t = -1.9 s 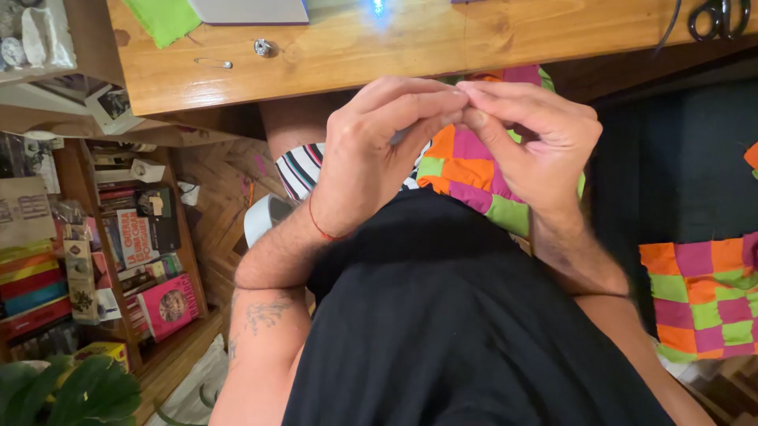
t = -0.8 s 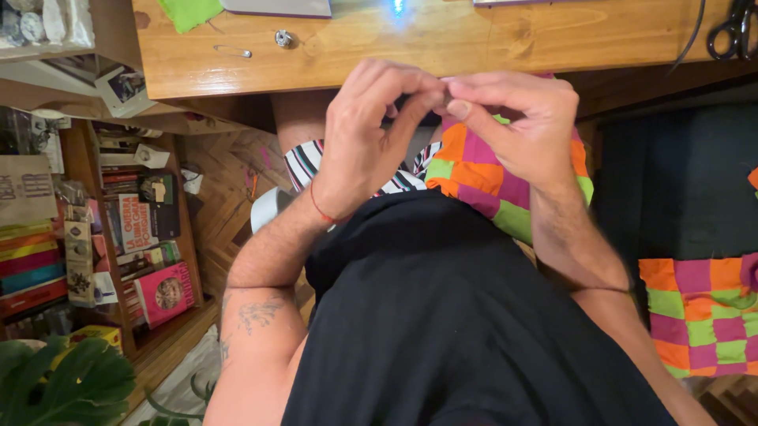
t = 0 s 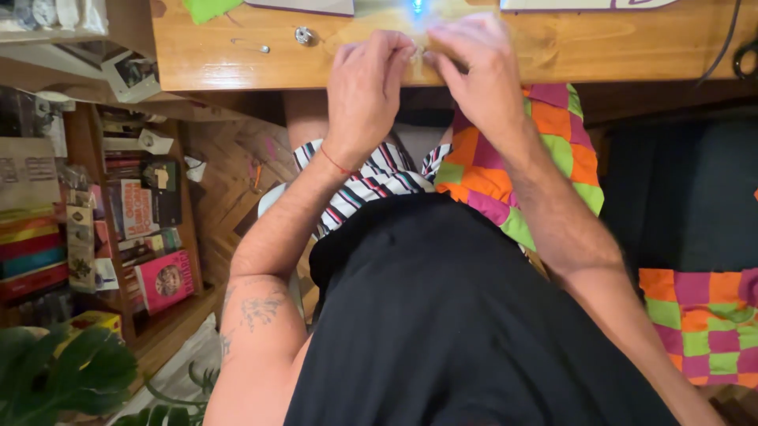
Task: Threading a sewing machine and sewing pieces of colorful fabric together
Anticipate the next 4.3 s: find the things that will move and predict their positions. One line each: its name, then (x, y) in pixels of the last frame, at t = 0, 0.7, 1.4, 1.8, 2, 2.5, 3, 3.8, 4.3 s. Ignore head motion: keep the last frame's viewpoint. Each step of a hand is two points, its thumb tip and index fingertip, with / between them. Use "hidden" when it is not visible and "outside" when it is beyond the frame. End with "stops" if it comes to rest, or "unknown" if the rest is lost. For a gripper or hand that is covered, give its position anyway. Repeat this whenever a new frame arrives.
thin dark thread: hidden hidden hidden (430, 53) (442, 54) hidden hidden hidden (430, 33)
left hand: (407, 51)/(405, 51) (397, 56)/(393, 56) (388, 49)/(384, 52) (406, 46)/(401, 48) (415, 45)/(412, 50) (446, 25)/(442, 30) (436, 14)/(433, 26) (432, 5)/(439, 15) (413, 13)/(412, 28)
right hand: (429, 54)/(428, 30) (453, 30)/(448, 30) (442, 82)/(449, 83) (456, 39)/(455, 31) (457, 29)/(452, 16) (453, 46)/(458, 15) (444, 32)/(462, 14) (443, 48)/(433, 50) (441, 39)/(437, 34)

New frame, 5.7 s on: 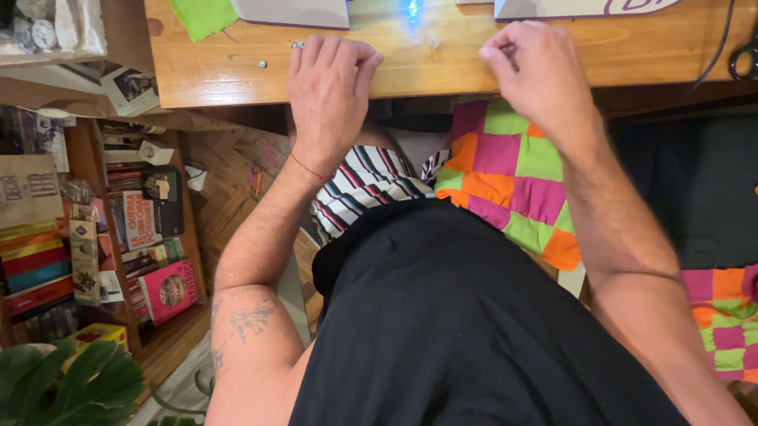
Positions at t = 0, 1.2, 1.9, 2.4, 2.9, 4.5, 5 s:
small clear plastic bobbin: (434, 44) hidden hidden (447, 45) (472, 35) (432, 44) (419, 49)
thin dark thread: (434, 51) hidden hidden hidden (441, 17) (497, 54) (486, 56)
left hand: (379, 51)/(363, 61) (447, 2)/(442, 16) outside/(410, 25) (435, 9)/(429, 24) (387, 18)/(399, 25) (413, 39)/(405, 55) (410, 33)/(408, 50)
right hand: (484, 49)/(486, 56) (447, 44)/(446, 47) (450, 33)/(448, 37) (460, 23)/(460, 32) (480, 14)/(477, 15) unknown

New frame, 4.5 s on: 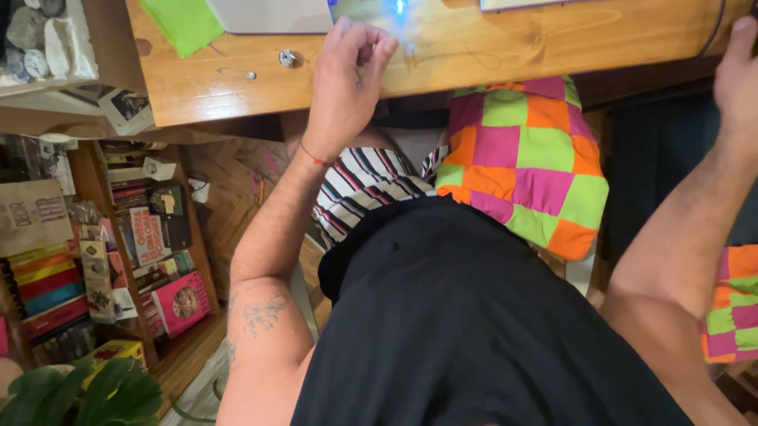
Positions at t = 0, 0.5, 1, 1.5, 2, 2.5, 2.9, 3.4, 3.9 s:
small clear plastic bobbin: (410, 50) (400, 54) (391, 58) (387, 50) (385, 45) (379, 53) (382, 52) stops
black-handled fabric scissors: hidden hidden hidden (429, 140) (406, 110) (414, 119) (401, 108) (424, 130) hidden
thin dark thread: (476, 54) (464, 58) (452, 62) (453, 53) (441, 42) (435, 44) (434, 45) (442, 41) hidden
left hand: (390, 46)/(385, 62) (386, 40)/(387, 57) (375, 46)/(375, 61) (363, 44)/(364, 59) (360, 42)/(363, 57) (357, 41)/(359, 55) (359, 44)/(361, 57) (276, 37)/(285, 41) (360, 55)/(345, 24)

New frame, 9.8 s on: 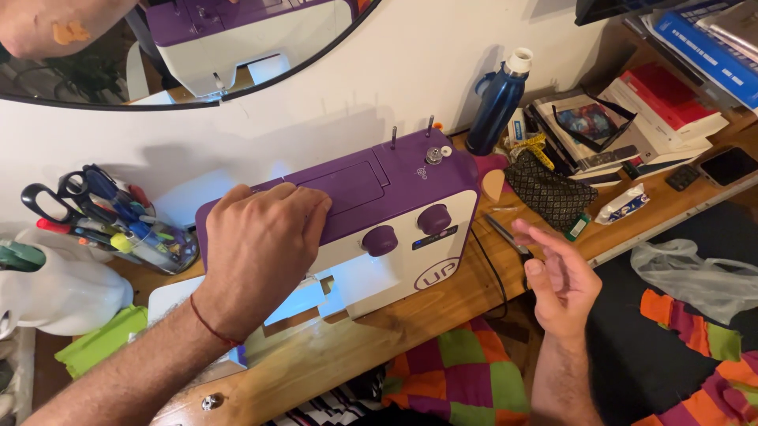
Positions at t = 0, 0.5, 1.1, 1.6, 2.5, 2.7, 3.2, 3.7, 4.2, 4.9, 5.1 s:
left hand: (317, 204)/(316, 212) (328, 196)/(321, 207) (344, 169)/(342, 183) (346, 173)/(338, 186) (344, 174)/(336, 191) (345, 177)/(336, 188) (339, 167)/(331, 190) (353, 173)/(339, 178) (348, 173)/(338, 190) (346, 172)/(339, 188) (347, 175)/(341, 180)
right hand: (524, 259)/(529, 232) (509, 262)/(514, 237) (514, 271)/(517, 243) (502, 272)/(505, 245) (489, 272)/(492, 247) (490, 273)/(487, 257) (480, 273)/(471, 270) (505, 178)/(489, 172) (481, 85)/(451, 109) (497, 81)/(461, 112) (497, 80)/(458, 108)

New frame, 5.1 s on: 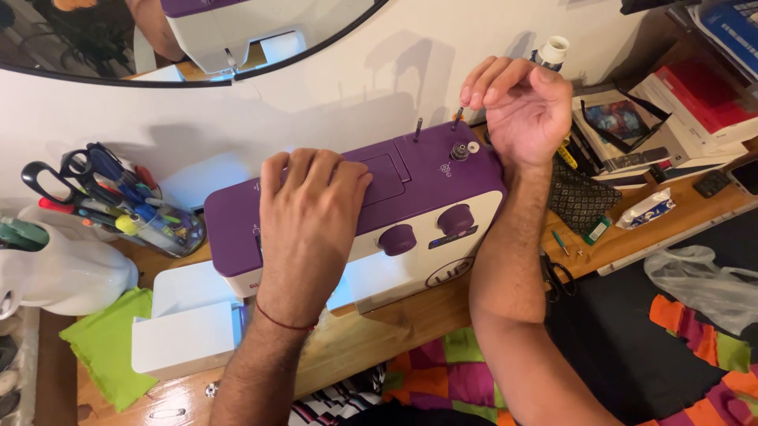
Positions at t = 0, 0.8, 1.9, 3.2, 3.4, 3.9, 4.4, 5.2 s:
left hand: (366, 172)/(359, 177) (404, 404)/(377, 368) (217, 169)/(245, 168) (244, 168)/(273, 185) (244, 168)/(274, 185) (249, 166)/(266, 170) (314, 288)/(337, 269) (434, 411)/(470, 393)
right hand: (538, 74)/(492, 104) (555, 78)/(494, 108) (581, 74)/(496, 109) (607, 79)/(496, 111) (609, 81)/(497, 111) (621, 88)/(499, 116) (631, 95)/(511, 119) (602, 86)/(513, 110)

